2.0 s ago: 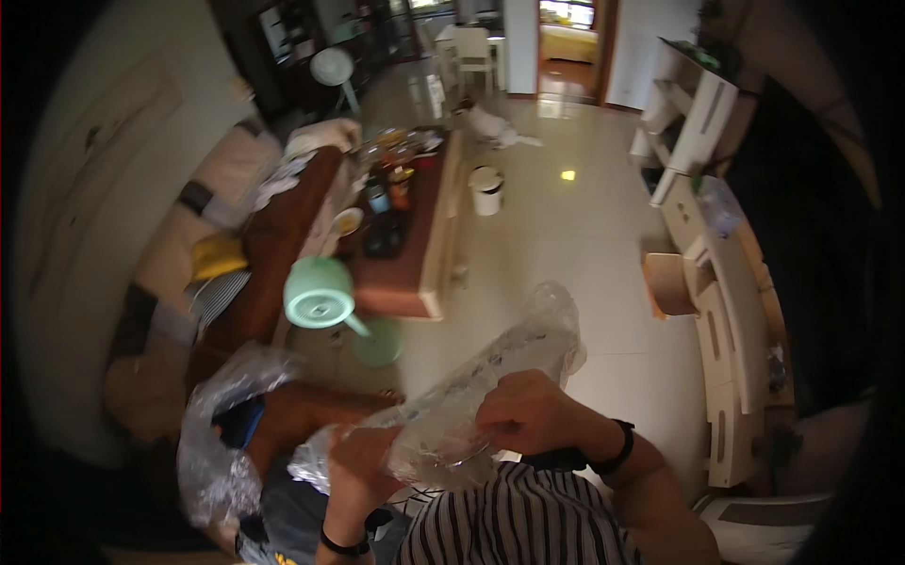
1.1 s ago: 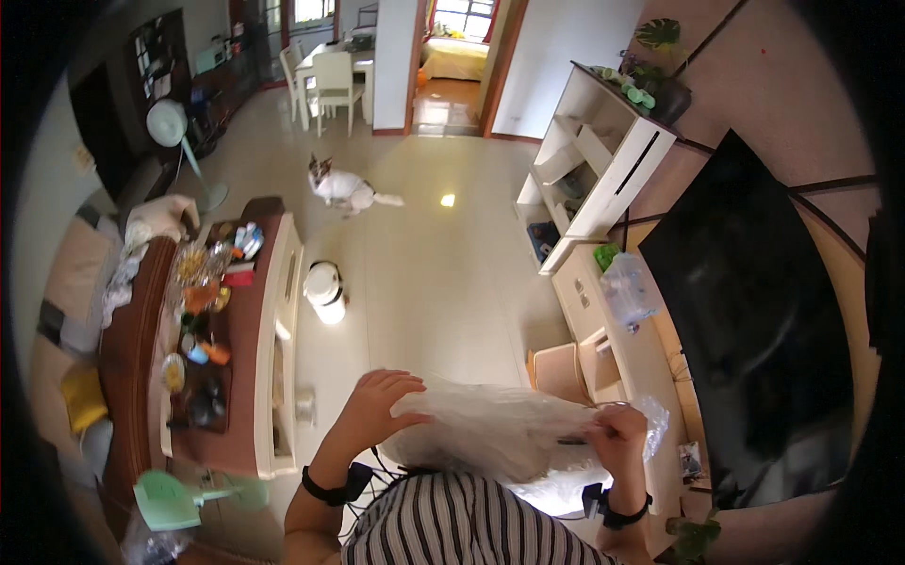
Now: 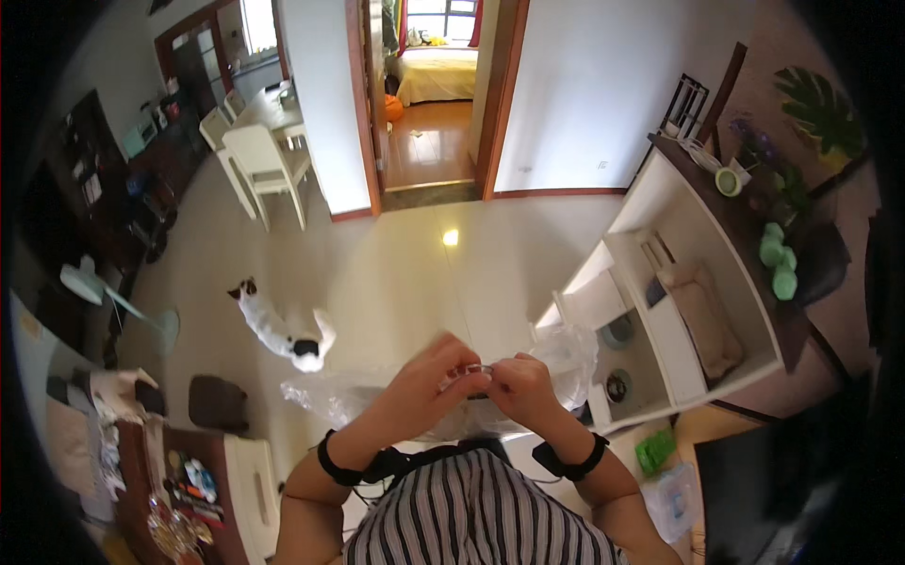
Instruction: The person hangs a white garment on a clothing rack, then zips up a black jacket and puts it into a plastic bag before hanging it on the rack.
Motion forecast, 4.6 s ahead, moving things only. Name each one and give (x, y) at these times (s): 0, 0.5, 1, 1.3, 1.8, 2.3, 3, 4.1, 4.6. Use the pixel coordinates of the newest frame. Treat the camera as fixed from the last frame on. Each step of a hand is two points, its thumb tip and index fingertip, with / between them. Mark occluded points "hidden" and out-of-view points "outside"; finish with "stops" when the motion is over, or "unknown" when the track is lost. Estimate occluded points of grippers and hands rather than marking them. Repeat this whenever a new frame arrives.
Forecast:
white garment in clear plastic cover: (474, 400) (437, 177) (425, 119) (440, 93) (446, 62) (443, 49) (434, 30) (429, 14) (418, 16)
left hand: (481, 375)/(474, 362) (430, 127)/(428, 134) (445, 76)/(444, 79) (457, 56)/(455, 58) (444, 38)/(444, 40) (445, 27)/(445, 28) (429, 14)/(429, 16) (400, 28)/(397, 25) (391, 30)/(391, 29)
right hand: (485, 378)/(493, 377) (481, 191)/(484, 164) (473, 122)/(477, 118) (482, 97)/(485, 94) (468, 66)/(470, 65) (462, 51)/(462, 47) (448, 31)/(446, 29) (436, 3)/(438, 4) (424, 2)/(426, 3)

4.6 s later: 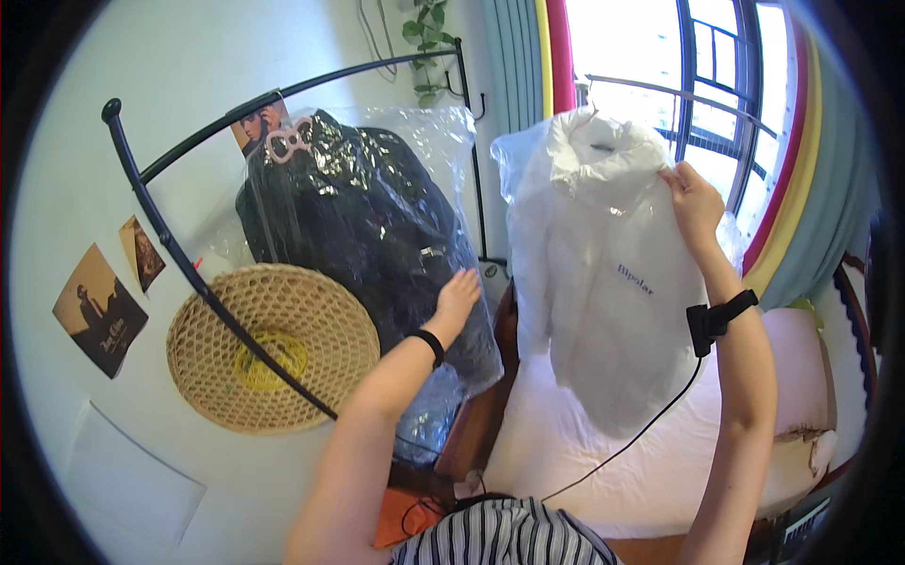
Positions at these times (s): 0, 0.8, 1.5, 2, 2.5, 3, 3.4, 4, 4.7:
white garment in clear plastic cover: (611, 268) (429, 132) (435, 138) (410, 122) (410, 122) (410, 122) (410, 122) (410, 122) hidden
black garment in clear plastic cover: (375, 233) (355, 230) (352, 223) (346, 217) (394, 219) (412, 199) (416, 225) (422, 250) (422, 250)
left hand: (469, 296)/(475, 281) (437, 361)/(435, 362) (440, 360)/(448, 349) (423, 304)/(401, 272) (426, 337)/(411, 302) (432, 357)/(428, 327) (436, 391)/(438, 378) (493, 534)/(487, 538) outside
right hand: (667, 170)/(677, 177) (416, 79)/(433, 74) (417, 106)/(428, 83) (380, 140)/(346, 123) (434, 111)/(406, 95) (467, 274)/(458, 252) (486, 291)/(490, 273) (503, 499)/(501, 496) outside

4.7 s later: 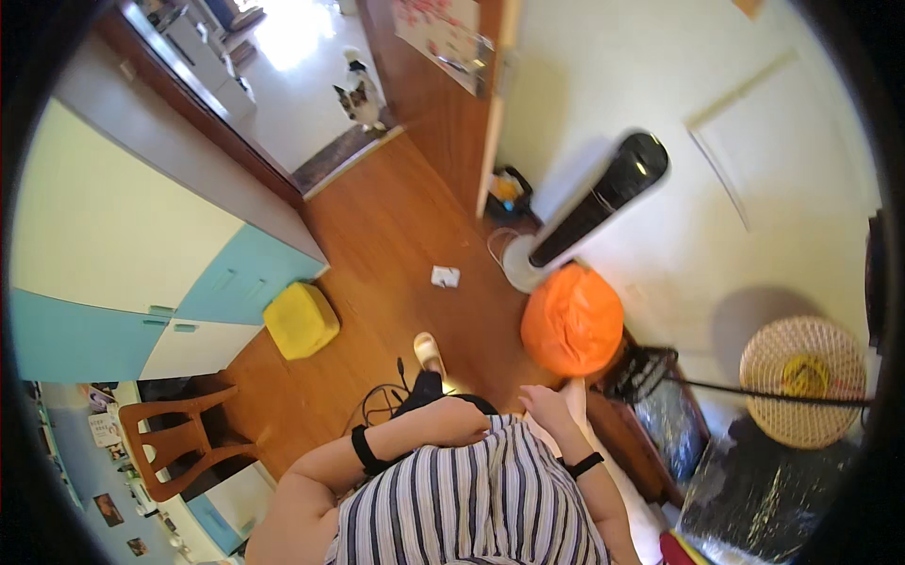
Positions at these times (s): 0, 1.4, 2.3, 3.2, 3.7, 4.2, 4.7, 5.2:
left hand: (483, 432)/(473, 429) (274, 36)/(268, 42) (247, 28)/(243, 35) (240, 2)/(240, 5) outside outside outside outside
right hand: (522, 395)/(525, 384) (307, 71)/(311, 70) (277, 35)/(279, 35) (258, 12)/(261, 14) outside outside outside outside

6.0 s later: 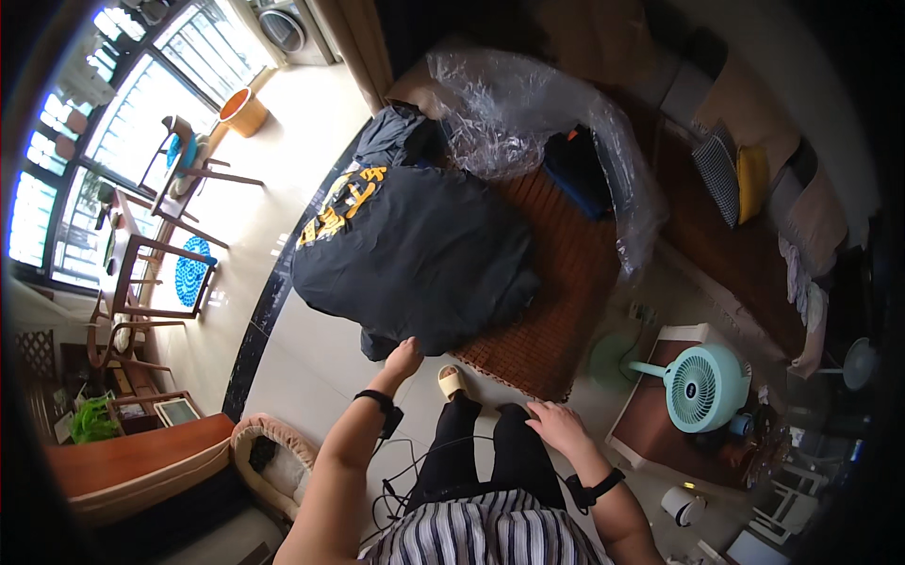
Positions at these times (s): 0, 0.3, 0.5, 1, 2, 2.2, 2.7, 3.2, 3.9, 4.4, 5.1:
black jacket with yellow print on hanger: (413, 257) (413, 257) (413, 257) (423, 254) (273, 194) (383, 214) (461, 260) (482, 260) (467, 260) (442, 240) (432, 235)
left hand: (419, 348)/(418, 340) (463, 349)/(462, 323) (458, 332)/(461, 319) (426, 334)/(433, 322) (188, 75)/(205, 60) (364, 123)/(395, 104) (374, 289)/(383, 265) (401, 206)/(399, 172) (336, 259)/(338, 259) (361, 251)/(367, 251) (356, 246)/(359, 247)
right hand: (529, 419)/(532, 401) (533, 389)/(535, 376) (537, 381)/(540, 369) (546, 298)/(539, 259) (347, 242)/(361, 219) (488, 235)/(494, 228) (554, 302)/(556, 311) (592, 303)/(609, 303) (401, 252)/(410, 236) (393, 260)/(397, 250) (367, 242)/(371, 242)

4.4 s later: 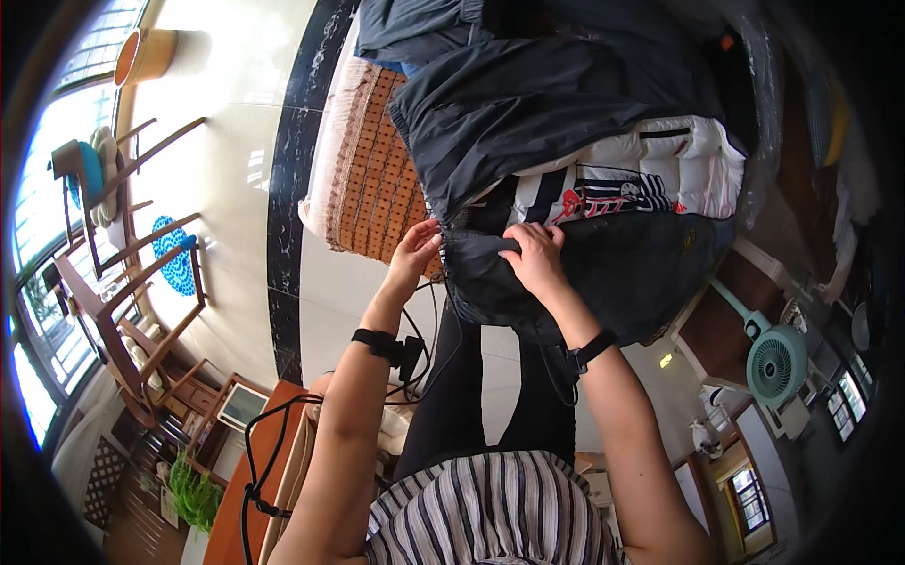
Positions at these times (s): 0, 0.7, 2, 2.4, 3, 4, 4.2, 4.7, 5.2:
black jacket with yellow print on hanger: (573, 205) (565, 209) (582, 190) (554, 184) (571, 187) (396, 541) (382, 531) (392, 524) (341, 484)
left hand: (436, 232)/(437, 218) (434, 240)/(438, 238) (343, 209)/(346, 208) (354, 205)/(320, 195) (462, 259)/(446, 222) outside outside (368, 558)/(356, 556) (324, 553)/(317, 550)
right hand: (502, 248)/(507, 233) (458, 237)/(462, 232) (727, 226)/(727, 230) (684, 233)/(682, 250) (657, 321)/(669, 315) outside outside (402, 563)/(379, 561) (336, 536)/(316, 532)

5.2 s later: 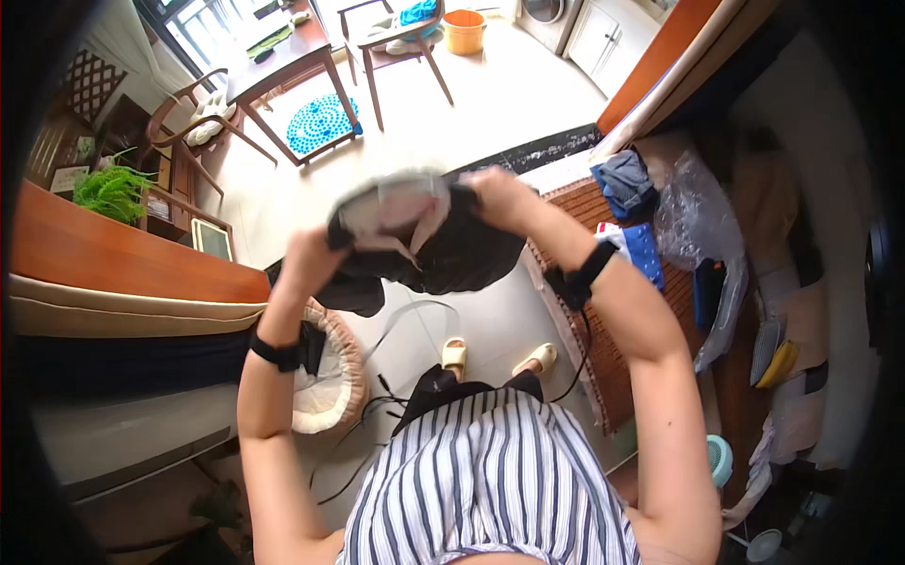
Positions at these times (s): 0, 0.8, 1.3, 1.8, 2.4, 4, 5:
black jacket with yellow print on hanger: (417, 247) (443, 290) (473, 243) (552, 223) (578, 237) (600, 179) (498, 248)
left hand: (351, 243)/(343, 237) (411, 289)/(406, 291) (522, 306)/(507, 271) (504, 189)/(487, 140) (463, 196)/(446, 157) (429, 308)/(430, 291) (500, 203)/(521, 170)
right hand: (469, 205)/(464, 188) (453, 270)/(453, 259) (530, 204)/(518, 203) (670, 212)/(663, 181) (811, 222)/(759, 211) (725, 46)/(686, 48) (591, 260)/(591, 215)

